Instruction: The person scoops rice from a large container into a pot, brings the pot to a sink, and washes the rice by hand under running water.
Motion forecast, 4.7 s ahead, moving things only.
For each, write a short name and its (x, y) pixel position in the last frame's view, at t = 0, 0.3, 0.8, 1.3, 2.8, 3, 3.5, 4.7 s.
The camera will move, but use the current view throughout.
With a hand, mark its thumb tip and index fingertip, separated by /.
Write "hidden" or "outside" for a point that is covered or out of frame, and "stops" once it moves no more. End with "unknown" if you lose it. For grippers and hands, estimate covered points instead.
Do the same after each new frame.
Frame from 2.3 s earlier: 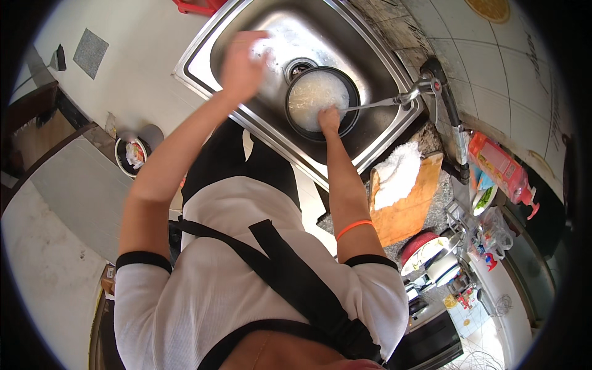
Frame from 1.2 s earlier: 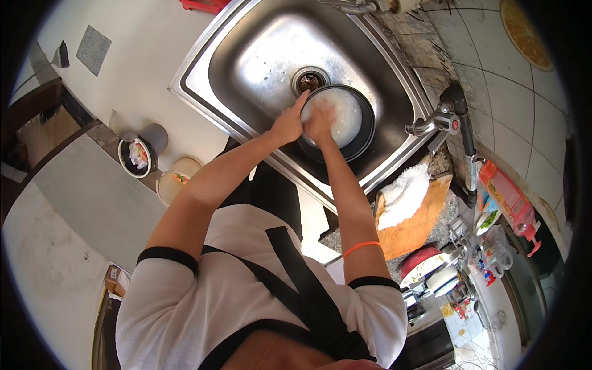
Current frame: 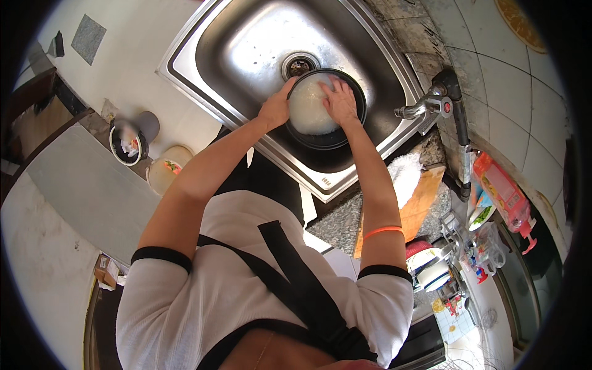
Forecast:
right hand: (326, 99)/(321, 83) (314, 119)/(326, 103) (319, 99)/(323, 98) (299, 108)/(307, 91) (299, 102)/(299, 98) (323, 94)/(322, 100) (302, 104)/(315, 91) (312, 117)/(321, 104)

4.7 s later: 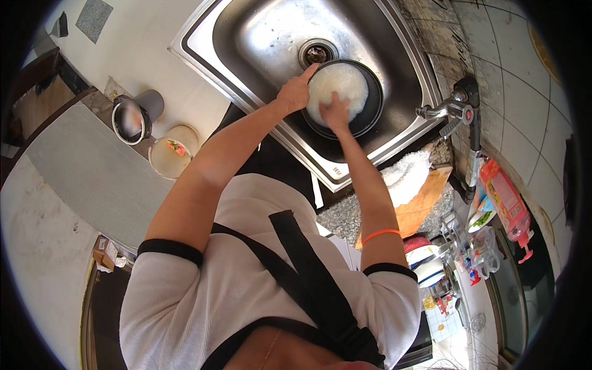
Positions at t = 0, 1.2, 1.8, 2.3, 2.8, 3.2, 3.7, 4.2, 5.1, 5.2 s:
black pot of rice: (343, 99) (337, 94) (331, 83) (288, 72) (277, 68) (280, 69) (284, 76) (283, 80) (320, 85) (335, 84)
left hand: (306, 87)/(314, 65) (311, 98)/(301, 69) (292, 90)/(293, 57) (241, 85)/(251, 76) (229, 79)/(234, 70) (234, 79)/(237, 70) (241, 86)/(240, 79) (243, 89)/(241, 81) (276, 91)/(282, 82) (293, 93)/(298, 86)
right hand: (324, 105)/(334, 92) (327, 115)/(313, 104) (303, 74)/(305, 53) (380, 60)/(365, 45) (355, 55)/(342, 39) (350, 53)/(340, 38) (341, 54)/(330, 39) (336, 57)/(325, 40) (367, 80)/(359, 76) (395, 95)/(396, 92)

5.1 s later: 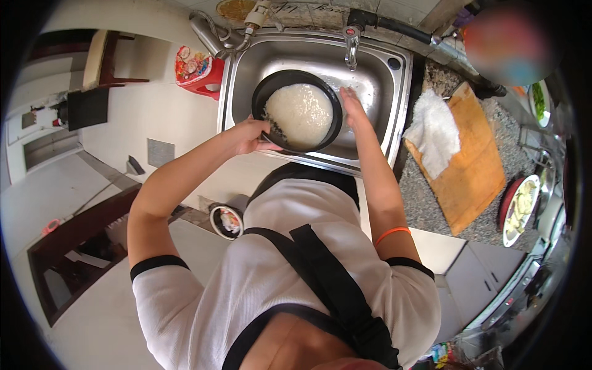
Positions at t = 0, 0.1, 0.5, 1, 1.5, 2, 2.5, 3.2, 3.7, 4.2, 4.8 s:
black pot of rice: (297, 111) (307, 105) (331, 96) (336, 97) (341, 99) (341, 101) (344, 103) (287, 129) (271, 140) (269, 139) (270, 132)
left hand: (272, 130)/(278, 125) (285, 127)/(291, 122) (317, 122)/(307, 110) (321, 125)/(312, 111) (326, 126)/(317, 114) (327, 127)/(317, 116) (329, 129)/(318, 115) (280, 164)/(268, 145) (269, 172)/(257, 156) (269, 169)/(258, 155) (272, 162)/(259, 150)
right hand: (345, 87)/(346, 90) (364, 78)/(370, 76) (350, 47)/(363, 25) (367, 45)/(364, 23) (365, 43)/(362, 26) (365, 43)/(362, 25) (366, 43)/(364, 21) (325, 95)/(326, 71) (267, 143)/(261, 118) (282, 149)/(281, 141) (296, 133)/(280, 111)

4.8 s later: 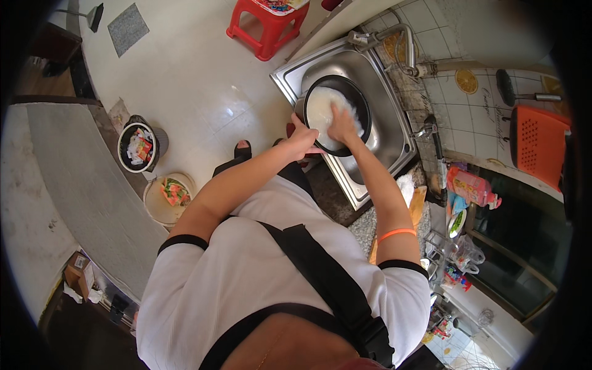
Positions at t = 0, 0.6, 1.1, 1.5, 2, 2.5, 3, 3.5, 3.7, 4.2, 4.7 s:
left hand: (317, 135)/(302, 115) (317, 136)/(297, 114) (317, 135)/(301, 119) (315, 138)/(300, 124) (314, 139)/(305, 126) (304, 139)/(308, 138) (306, 139)/(311, 138) (308, 138)/(312, 137) stops
right hand: (329, 129)/(331, 105) (303, 120)/(307, 117) (325, 126)/(328, 104) (304, 132)/(302, 124) (321, 114)/(313, 102) (302, 136)/(294, 122) (320, 138)/(323, 112) (318, 101)/(321, 89) (302, 110)/(308, 92) (333, 135)/(319, 124) (319, 138)/(316, 116)

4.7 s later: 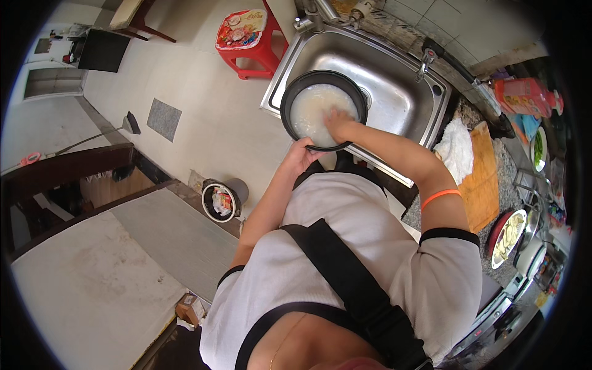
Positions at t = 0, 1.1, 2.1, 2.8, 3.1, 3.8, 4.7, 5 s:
black pot of rice: (323, 110) (321, 112) (337, 107) stops
left hand: (313, 141)/(320, 139) (308, 141)/(315, 140) (318, 126)/(321, 128) (318, 122)/(317, 124) (319, 122)/(318, 123) (322, 121)/(321, 125) stops
right hand: (336, 135)/(324, 116) (333, 108)/(333, 106) (380, 76)/(364, 70) (363, 87)/(352, 81) (363, 88)/(352, 83) (362, 92)/(350, 84) (362, 93)/(347, 85) (360, 94)/(345, 86)

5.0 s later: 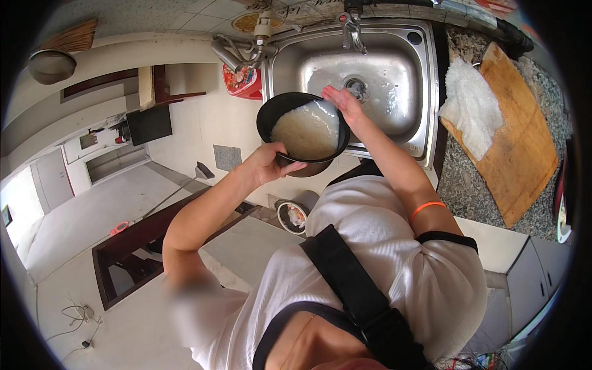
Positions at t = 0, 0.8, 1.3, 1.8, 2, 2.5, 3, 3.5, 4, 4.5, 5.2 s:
black pot of rice: (302, 130) (305, 131) (306, 131) (306, 131) (306, 130) (307, 128) (319, 124) (348, 89) (354, 90) (366, 92) (348, 80)
left hand: (288, 149)/(296, 151) (289, 150)/(297, 153) (291, 149)/(298, 152) (292, 148)/(298, 152) (292, 147)/(298, 150) (293, 145)/(299, 149) (300, 149)/(310, 147) (343, 114)/(351, 107) (349, 112)/(358, 104) (360, 114)/(368, 108) (346, 104)/(351, 96)
right hand: (344, 88)/(326, 88) (340, 93)/(328, 92) (341, 94)/(328, 91) (339, 95)/(329, 93) (339, 96)/(329, 93) (340, 97)/(330, 94) (361, 88)/(367, 89) (345, 33)/(349, 10) (361, 27)/(347, 10) unknown

